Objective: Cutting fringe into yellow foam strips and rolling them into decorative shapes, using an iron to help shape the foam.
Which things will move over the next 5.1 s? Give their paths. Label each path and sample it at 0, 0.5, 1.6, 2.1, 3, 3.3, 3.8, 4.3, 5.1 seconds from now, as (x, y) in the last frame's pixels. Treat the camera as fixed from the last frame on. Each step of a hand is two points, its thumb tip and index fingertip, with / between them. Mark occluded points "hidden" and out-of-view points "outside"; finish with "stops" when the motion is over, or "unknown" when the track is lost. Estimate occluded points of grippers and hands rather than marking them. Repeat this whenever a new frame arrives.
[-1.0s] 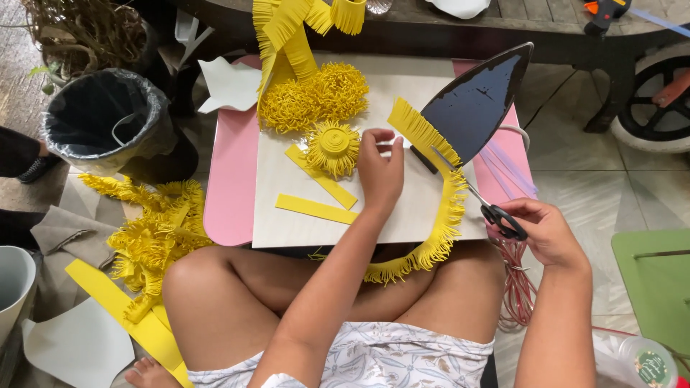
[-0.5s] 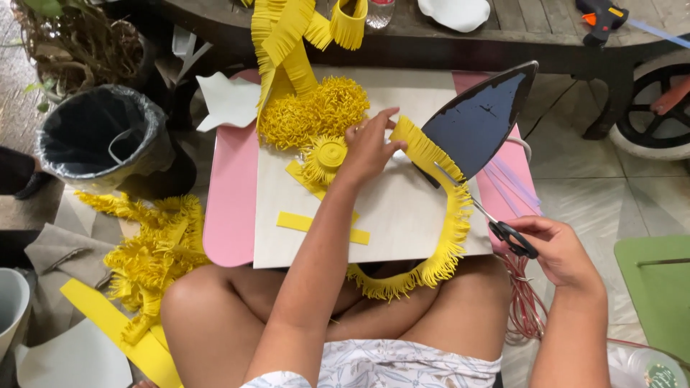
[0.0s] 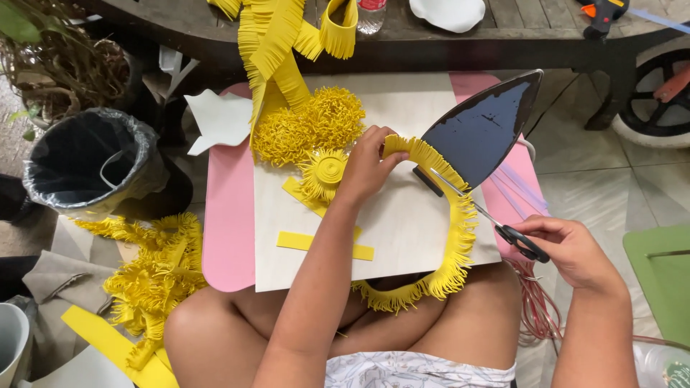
black-handled scissors: (503, 230) (481, 216) (490, 211) stops
left hand: (406, 153)/(395, 147) (407, 154)/(393, 150) (404, 152)/(391, 149) (405, 152)/(391, 149) (405, 152)/(392, 149) (405, 152)/(392, 149) (405, 153)/(391, 149) (405, 153)/(391, 149) (407, 149)/(386, 128)
right hand: (522, 238)/(511, 229) (498, 227)/(492, 217) (510, 226)/(507, 213) (511, 225)/(507, 212) (514, 223)/(511, 213) (515, 224)/(510, 211) (515, 224)/(511, 211) stops

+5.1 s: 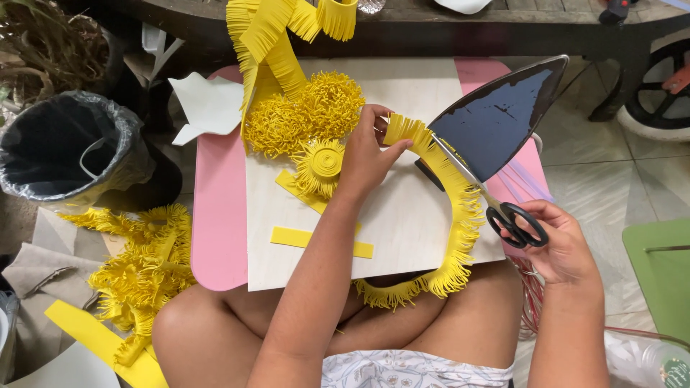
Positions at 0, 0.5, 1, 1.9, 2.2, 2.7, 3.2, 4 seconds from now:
long curled-fringe yellow foam strip: (463, 225) (462, 225) (462, 226) (470, 244) stops
left hand: (411, 143)/(389, 119) (412, 144)/(392, 119) (412, 144)/(395, 118) (452, 236)/(460, 209) (460, 241)/(458, 211) (473, 255)/(462, 209) (472, 258)/(463, 210) (456, 230)/(450, 207)
right hand: (522, 223)/(523, 211) (521, 223)/(523, 212) (521, 221)/(524, 215) (516, 221)/(525, 217) (515, 220)/(524, 217) (509, 219)/(518, 214) (507, 217)/(514, 214) (504, 215)/(511, 212)

